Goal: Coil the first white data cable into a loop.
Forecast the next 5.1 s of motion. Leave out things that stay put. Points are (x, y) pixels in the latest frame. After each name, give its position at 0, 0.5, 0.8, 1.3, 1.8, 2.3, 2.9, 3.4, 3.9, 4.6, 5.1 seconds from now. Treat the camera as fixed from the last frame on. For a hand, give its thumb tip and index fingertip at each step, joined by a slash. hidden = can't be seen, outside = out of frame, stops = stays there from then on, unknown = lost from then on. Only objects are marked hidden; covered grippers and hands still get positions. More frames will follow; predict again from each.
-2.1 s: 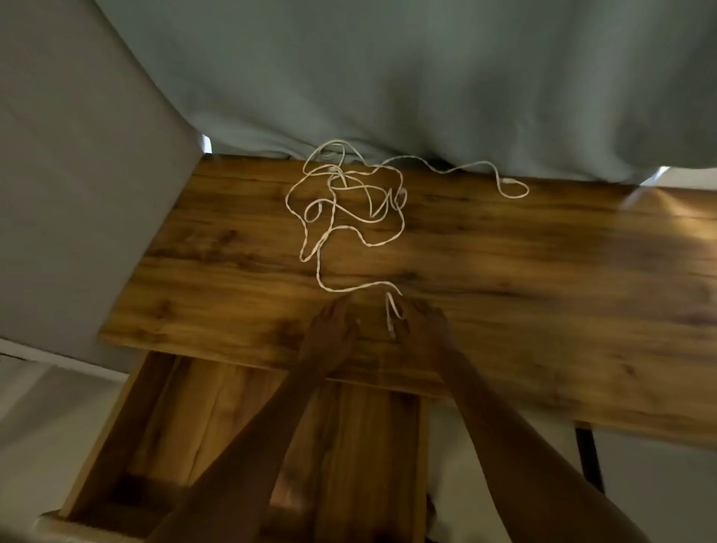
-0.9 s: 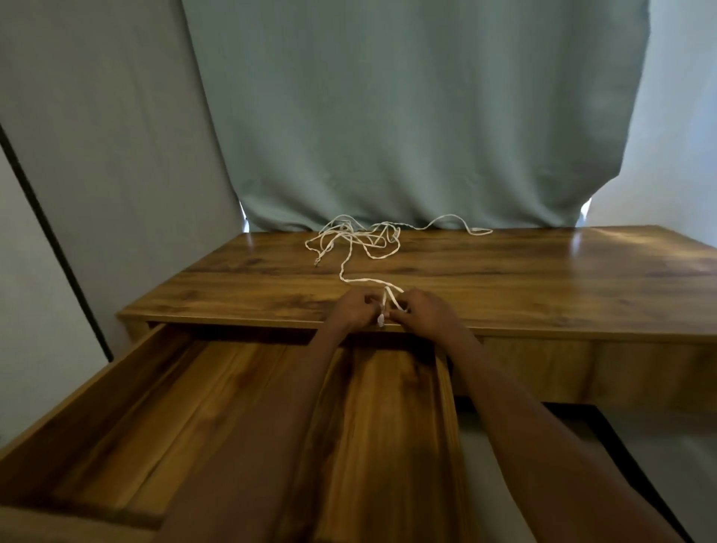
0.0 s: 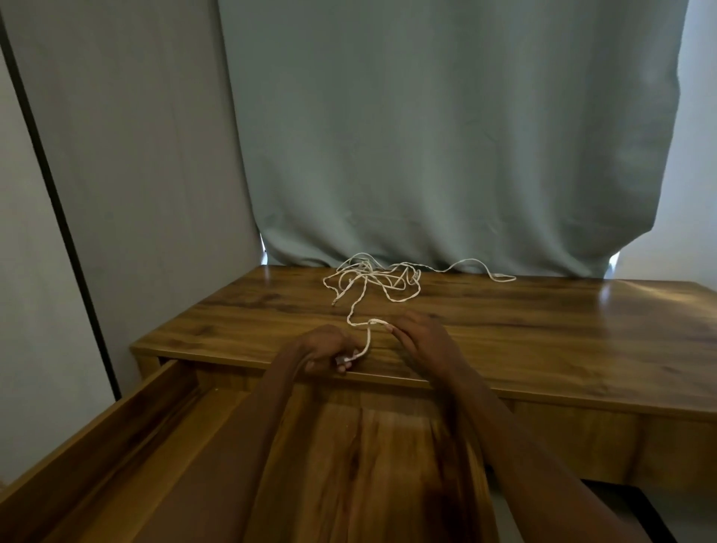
white data cable: (361, 317) (368, 309) (356, 305) (346, 289) (353, 295) (356, 312) (360, 292) (339, 318) (361, 305) (356, 309) (359, 301)
left hand: (353, 351)/(365, 354) (359, 319)/(369, 340) (336, 289)/(310, 312) (303, 278)/(309, 288) (284, 255)/(291, 276) (331, 290)/(332, 316) (339, 272)/(327, 295) (287, 270)/(303, 282) (346, 296)/(336, 343) (304, 272)/(314, 284) (352, 286)/(346, 306)
right hand: (390, 324)/(383, 320) (370, 302)/(367, 302) (369, 300)/(361, 287) (374, 283)/(363, 278) (349, 330)/(345, 331) (365, 319)/(374, 317) (356, 304)/(349, 293) (351, 331)/(357, 337) (370, 305)/(378, 310) (365, 327)/(365, 327) (377, 324)/(382, 328)

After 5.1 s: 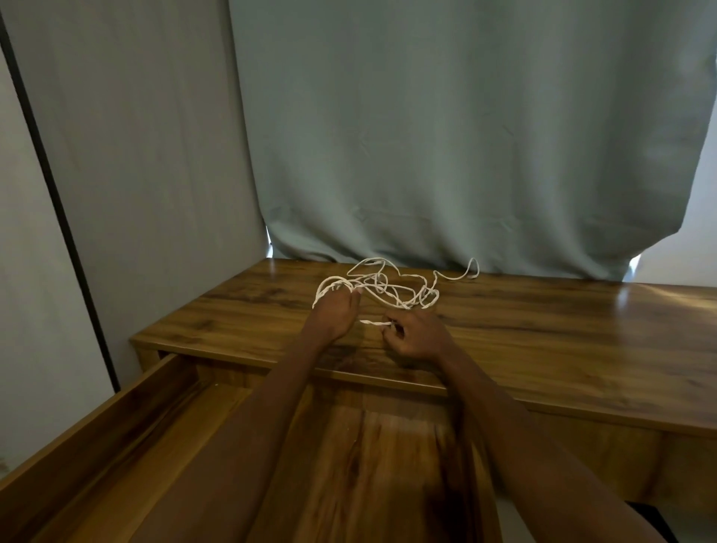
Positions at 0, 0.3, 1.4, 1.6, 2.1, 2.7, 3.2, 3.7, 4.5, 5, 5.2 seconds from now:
white data cable: (364, 300) (370, 307) (352, 292) (354, 295) (349, 299) (340, 289) (353, 298) (344, 318) (321, 308) (320, 312) (324, 296)
left hand: (358, 284)/(350, 305) (365, 296)/(342, 332) (305, 286)/(300, 310) (304, 289)/(298, 311) (306, 294)/(299, 315) (311, 295)/(303, 315) (318, 309)/(308, 332) (319, 338)/(293, 361) (300, 300)/(287, 331) (292, 268)/(308, 280) (331, 285)/(330, 309)
right hand: (382, 326)/(388, 329) (384, 308)/(385, 313) (404, 312)/(396, 293) (392, 314)/(397, 318) (368, 316)/(364, 308) (383, 281)/(377, 264) (395, 308)/(388, 303) (389, 305)/(388, 294) (346, 314)/(336, 304) (347, 338)/(352, 336) (354, 331)/(357, 327)

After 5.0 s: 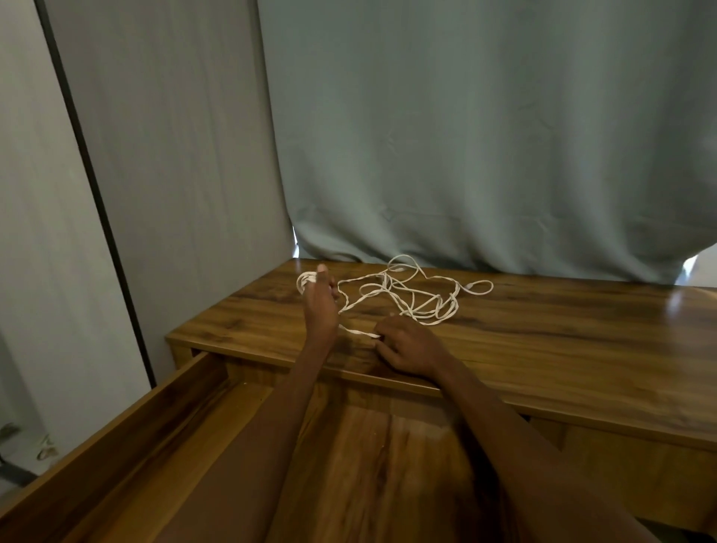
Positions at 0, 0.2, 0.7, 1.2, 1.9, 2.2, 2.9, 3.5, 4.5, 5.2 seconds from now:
white data cable: (347, 313) (351, 297) (371, 323) (357, 295) (342, 293) (344, 298) (344, 309) (380, 315) (345, 311) (338, 313)
left hand: (320, 269)/(336, 282) (359, 286)/(358, 310) (385, 307)/(364, 333) (337, 267)/(329, 292) (319, 284)/(309, 311) (324, 290)/(313, 317) (320, 265)/(327, 273) (374, 297)/(362, 330) (325, 304)/(304, 325) (320, 303)/(303, 325)
right hand: (375, 341)/(380, 339) (382, 334)/(384, 329) (388, 316)/(387, 312) (401, 321)/(393, 311) (416, 301)/(418, 290) (408, 301)/(403, 290) (375, 332)/(373, 325) (394, 311)/(393, 309) (414, 311)/(420, 290) (403, 321)/(405, 313)

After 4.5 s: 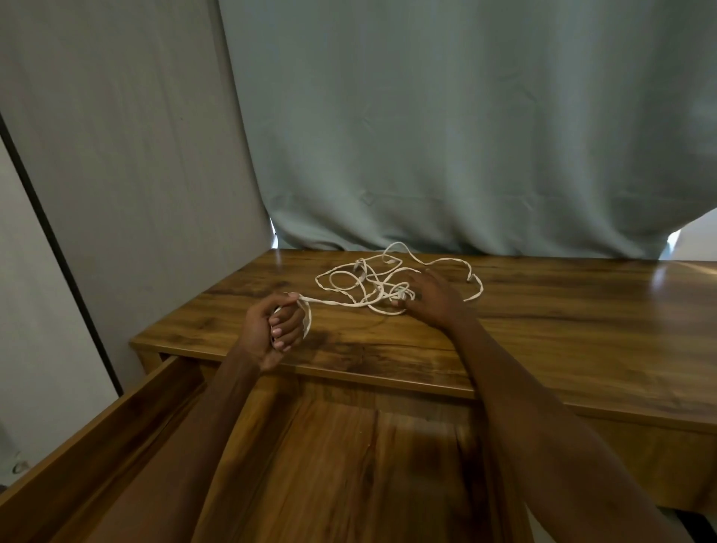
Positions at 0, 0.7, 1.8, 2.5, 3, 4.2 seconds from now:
white data cable: (323, 305) (315, 308) (337, 315) (333, 294) (300, 297) (272, 319)
left hand: (298, 299)/(275, 324) (293, 298)/(274, 323) (317, 314)/(296, 340) (313, 287)/(293, 319) (278, 283)/(251, 322) (264, 270)/(281, 294)
right hand: (397, 300)/(403, 278) (386, 312)/(388, 303) (404, 302)/(397, 285) (379, 291)/(368, 255) (343, 288)/(349, 302) (332, 353)/(319, 359)

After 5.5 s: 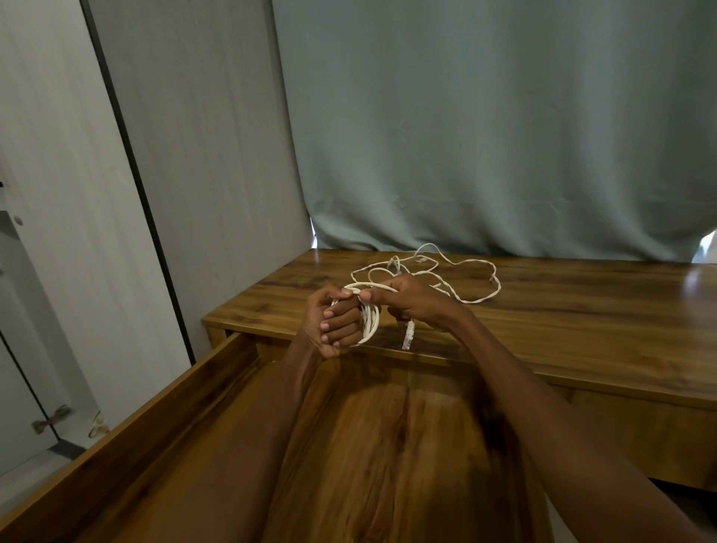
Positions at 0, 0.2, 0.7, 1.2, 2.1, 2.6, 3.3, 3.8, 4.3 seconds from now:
white data cable: (366, 313) (369, 314) (378, 307) (375, 303) (393, 322) (400, 326) (392, 335) (390, 323) (387, 319)
left hand: (362, 299)/(340, 317) (369, 288)/(344, 322) (374, 272)/(370, 318) (360, 268)/(366, 304) (396, 315)/(397, 302) (396, 319)/(395, 303) (392, 320)/(394, 309) (382, 308)/(388, 294) (378, 303)/(383, 292)
right hand: (361, 293)/(379, 308) (361, 298)/(375, 312) (368, 295)/(365, 300) (367, 290)/(369, 291) (394, 311)/(388, 299) (398, 319)/(395, 318) (415, 283)/(416, 282) (410, 294)/(403, 298) (399, 302)/(398, 298)

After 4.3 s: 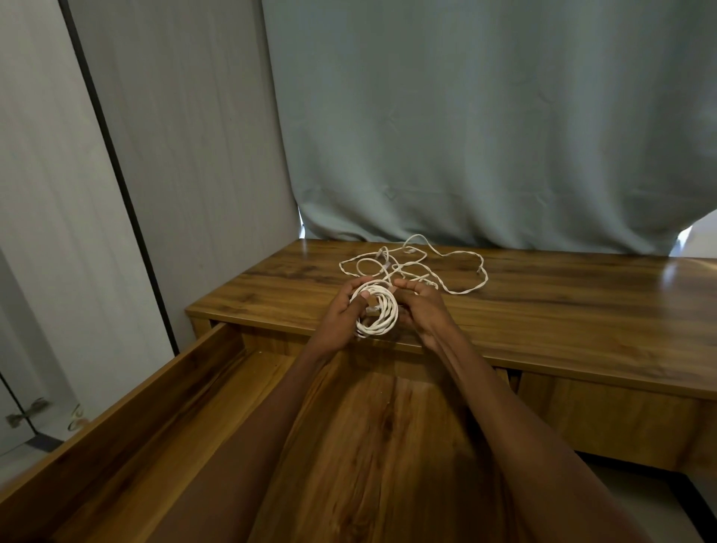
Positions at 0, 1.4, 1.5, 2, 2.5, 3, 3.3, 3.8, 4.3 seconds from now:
white data cable: (375, 309) (378, 309) (380, 311) (390, 317) (382, 314) (381, 315) (383, 316) (387, 309) (386, 318)
left hand: (366, 293)/(371, 282) (372, 294)/(375, 294) (375, 295)/(378, 297) (387, 310)/(384, 294) (375, 302)/(378, 293) (377, 301)/(384, 295) (380, 303)/(386, 292) (380, 296)/(388, 286) (386, 298)/(391, 308)
right hand: (387, 292)/(386, 288) (382, 299)/(379, 283) (384, 291)/(382, 286) (401, 274)/(396, 282) (386, 304)/(380, 289) (386, 301)/(379, 295) (390, 306)/(385, 292) (384, 298)/(389, 275) (400, 290)/(398, 286)

